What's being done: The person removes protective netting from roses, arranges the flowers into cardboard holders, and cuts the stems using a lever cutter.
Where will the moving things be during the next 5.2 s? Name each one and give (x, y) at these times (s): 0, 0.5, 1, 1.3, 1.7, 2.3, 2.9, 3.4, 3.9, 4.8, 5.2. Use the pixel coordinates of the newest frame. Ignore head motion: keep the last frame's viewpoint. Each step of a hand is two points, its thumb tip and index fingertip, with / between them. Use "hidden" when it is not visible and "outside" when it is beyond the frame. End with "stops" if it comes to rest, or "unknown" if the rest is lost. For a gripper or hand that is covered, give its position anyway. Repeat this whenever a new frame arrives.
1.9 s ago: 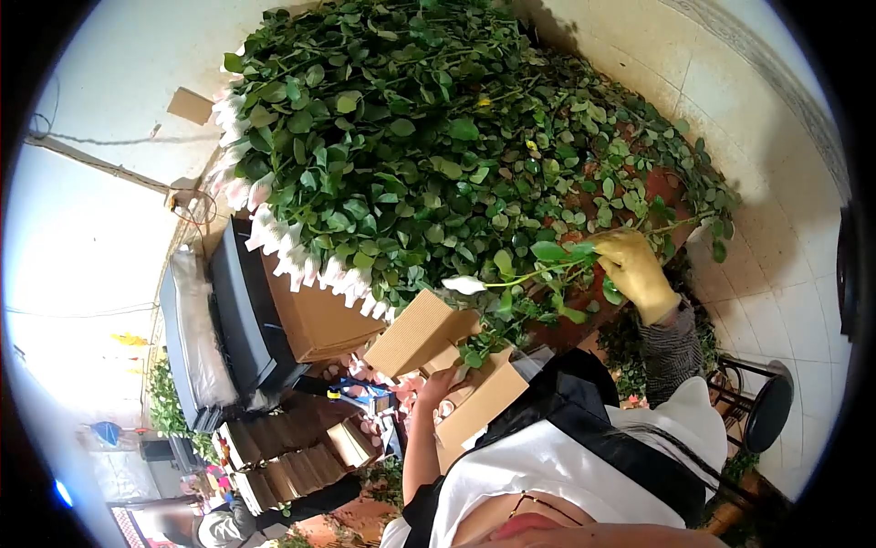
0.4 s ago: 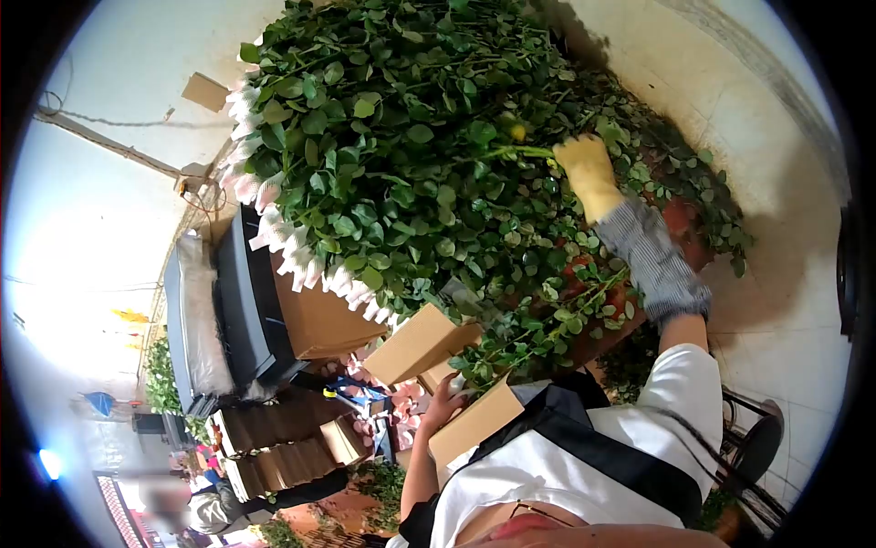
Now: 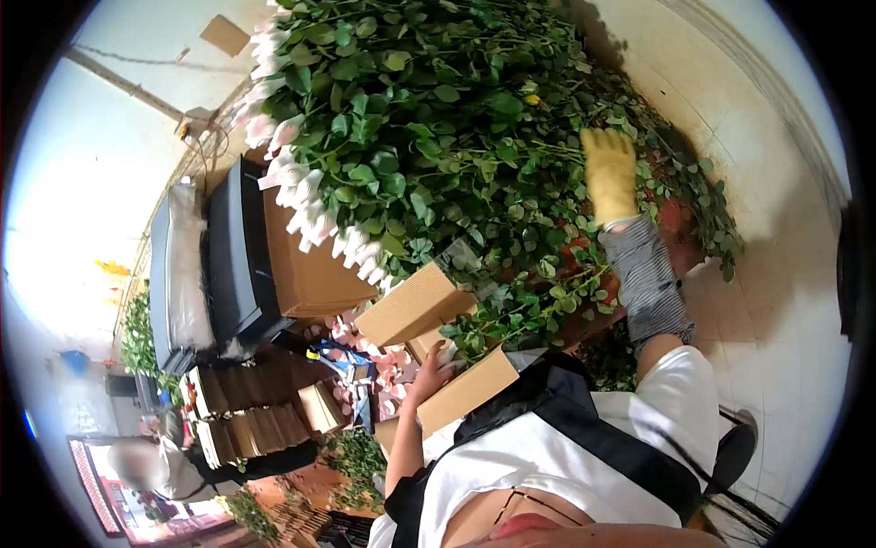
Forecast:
small bunch of netted roses: (465, 151) (446, 194) (401, 92) (493, 188) (514, 305) (499, 312) (489, 319) (490, 323) stops
long-stemmed rose with netted pink bud: hidden hidden hidden hidden hidden hidden hidden (501, 303) (511, 272) (534, 218) (514, 271)
left hand: (451, 369)/(442, 342) (453, 367)/(446, 341) (453, 367)/(447, 342) (449, 368)/(446, 342) (450, 367)/(449, 350) (448, 369)/(447, 351) (447, 364)/(447, 347) (444, 360)/(431, 340) (441, 353)/(435, 343) (438, 345)/(433, 326) (408, 358)/(399, 352)
right hand: (593, 156)/(585, 135) (490, 193)/(483, 185) (463, 18)/(436, 1) (587, 164)/(564, 157) (545, 283)/(533, 262) (533, 289)/(521, 274) (507, 313)/(500, 298) (512, 276)/(505, 259) (530, 264)/(524, 255) (573, 221)/(570, 214) (552, 266)/(545, 255)

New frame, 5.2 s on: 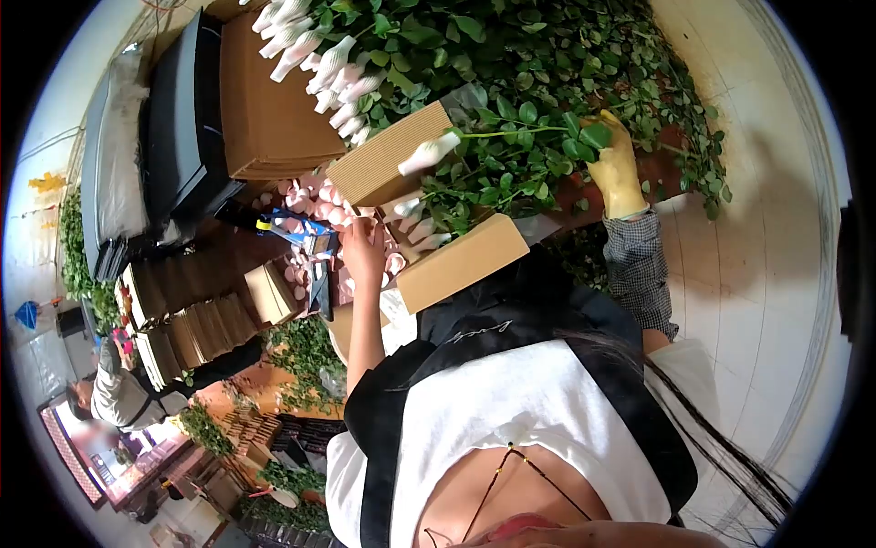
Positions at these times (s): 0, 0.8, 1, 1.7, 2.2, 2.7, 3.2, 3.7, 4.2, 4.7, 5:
long-stemmed rose with netted pink bud: (534, 132) (493, 167) (495, 167) (518, 158) (517, 157) (509, 128) (507, 183) (514, 192) (509, 156) (538, 80) (521, 95)
left hand: (383, 225)/(372, 218) (423, 232)/(415, 216) (426, 232)/(419, 218) (429, 231)/(415, 206) (433, 231)/(418, 203) (432, 230)/(420, 206) (426, 229)/(416, 210) (418, 220)/(414, 201) (420, 224)/(413, 209) (432, 234)/(419, 202) (429, 233)/(419, 205)
right hand: (578, 135)/(574, 122) (513, 162)/(507, 161) (517, 164)/(515, 164) (511, 157)/(504, 143) (511, 158)/(505, 146) (516, 134)/(513, 116) (523, 181)/(520, 166) (529, 181)/(523, 163) (525, 156)/(515, 141) (542, 91)/(542, 70) (519, 104)/(521, 87)

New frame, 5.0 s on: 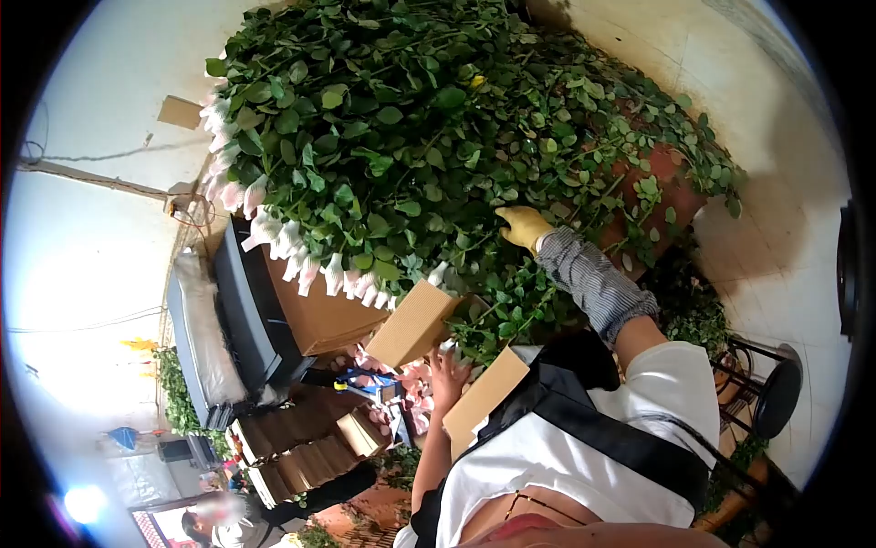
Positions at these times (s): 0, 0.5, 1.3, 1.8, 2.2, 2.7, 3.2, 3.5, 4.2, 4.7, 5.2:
leafy rose with white netted bud: hidden (413, 147) (460, 203) (446, 194) (460, 222) (410, 181) (500, 250) (500, 236) stops
long-stemmed rose with white netted bud: hidden hidden hidden hidden hidden hidden hidden hidden (436, 142) (443, 184) (408, 160)
right hand: (501, 229)/(498, 210) (433, 149)/(424, 138) (495, 184)/(486, 182) (465, 185)/(457, 183) (487, 208)/(478, 205) (501, 145)/(476, 134) (516, 230)/(506, 225) (477, 121)/(466, 106) (469, 114)/(457, 96) (530, 164)/(520, 161) (523, 150)/(513, 147)

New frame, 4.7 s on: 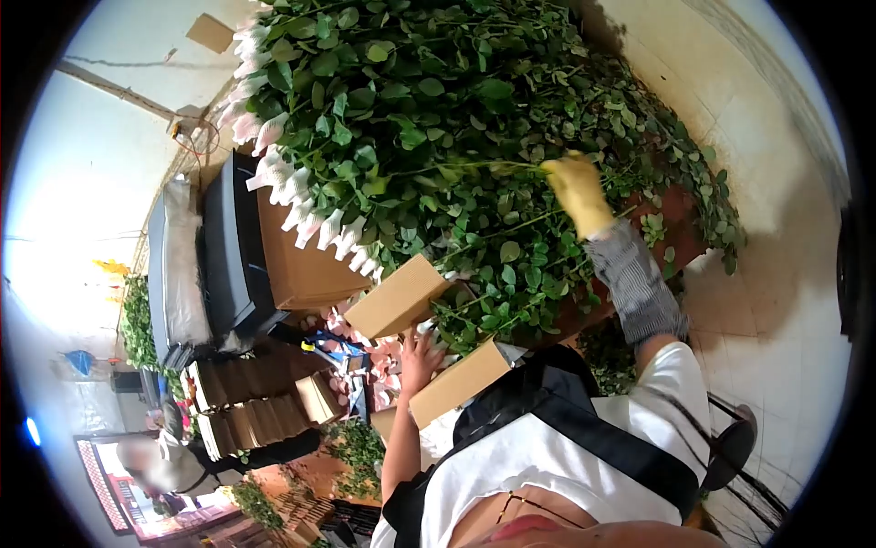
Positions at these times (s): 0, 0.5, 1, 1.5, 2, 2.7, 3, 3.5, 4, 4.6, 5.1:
long-stemmed rose with white netted bud: (465, 167) (438, 134) (527, 105) (562, 121) (544, 228) (532, 246) (522, 236) hidden hidden hidden hidden
long-stemmed pink rose: hidden hidden hidden hidden hidden hidden hidden (422, 7) (400, 22) outside (478, 301)
right hand: (555, 171)/(547, 165) (554, 156)/(545, 150) (663, 150)/(660, 134) (664, 159)/(662, 145) (574, 219)/(572, 216) (553, 267)/(556, 247) (558, 248)/(561, 227) (459, 28)/(457, 2) (398, 17)/(394, 14) (481, 9)/outside (512, 289)/(499, 287)

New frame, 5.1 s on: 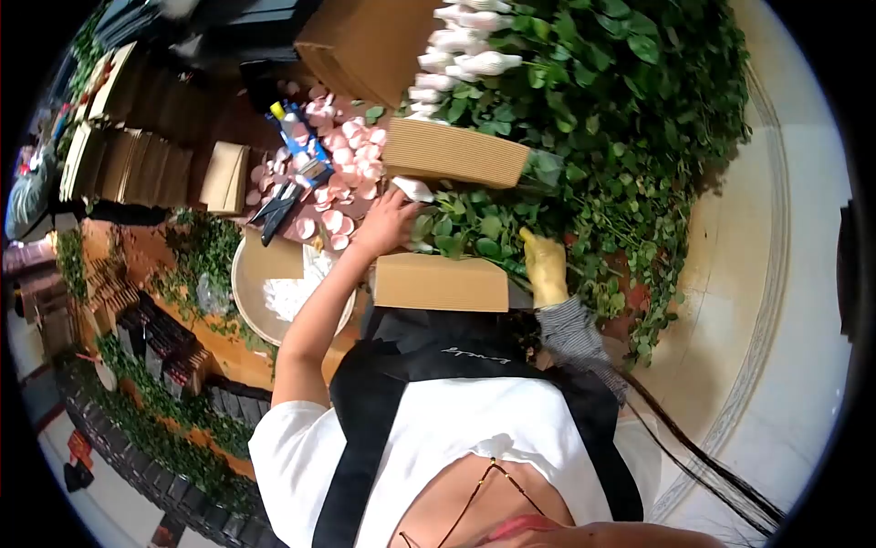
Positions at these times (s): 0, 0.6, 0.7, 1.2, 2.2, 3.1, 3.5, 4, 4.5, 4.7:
white mesh bud sleeves: hidden hidden hidden (417, 197) (415, 203) (409, 197) (345, 209) (398, 192) (361, 199) (413, 192)
left hand: (412, 233)/(420, 204) (421, 237)/(424, 207) (422, 237)/(424, 207) (406, 223)/(402, 198) (412, 231)/(396, 228) (397, 213)/(397, 207) (352, 204)/(352, 202) (411, 195)/(397, 196) (361, 190)/(360, 184) (414, 196)/(401, 193)
right hand: (533, 243)/(526, 231) (526, 236)/(531, 216) (530, 237)/(534, 213) (430, 245)/(433, 236) (436, 237)/(449, 228) (443, 222)/(453, 217) (444, 222)/(448, 207) (448, 210)/(461, 206) stops

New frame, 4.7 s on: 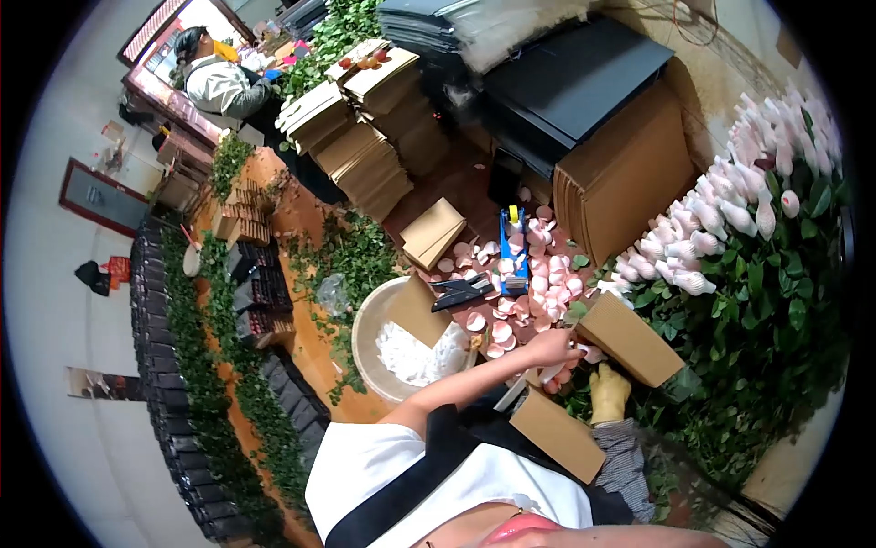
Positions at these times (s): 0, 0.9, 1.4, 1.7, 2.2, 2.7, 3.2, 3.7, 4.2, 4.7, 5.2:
white mesh bud sleeves: (578, 348) (446, 349) hidden hidden hidden hidden hidden hidden hidden hidden hidden
pink rose with leafy stem: hidden (552, 385) (552, 385) (552, 385) (552, 385) (556, 388) (588, 409) (557, 378) (551, 385) (574, 404) (567, 400)
left hand: (577, 352)/(567, 343) (460, 353)/(455, 342) (509, 355)/(509, 348) (533, 350)/(533, 346) (527, 360)/(529, 357) (527, 360)/(531, 361) (572, 402)/(583, 388) (544, 358)/(544, 348) (514, 356)/(513, 355) (550, 399)/(557, 383) (580, 411)/(580, 395)
right hand: (592, 371)/(601, 373) (596, 365)/(603, 360) (596, 367)/(602, 365) (596, 372)/(603, 369) (569, 383)/(579, 381) (562, 399)/(565, 403) (584, 422)/(590, 409) (581, 403)/(587, 392) (559, 397)/(565, 402) (576, 416)/(585, 410) (580, 419)/(584, 421)

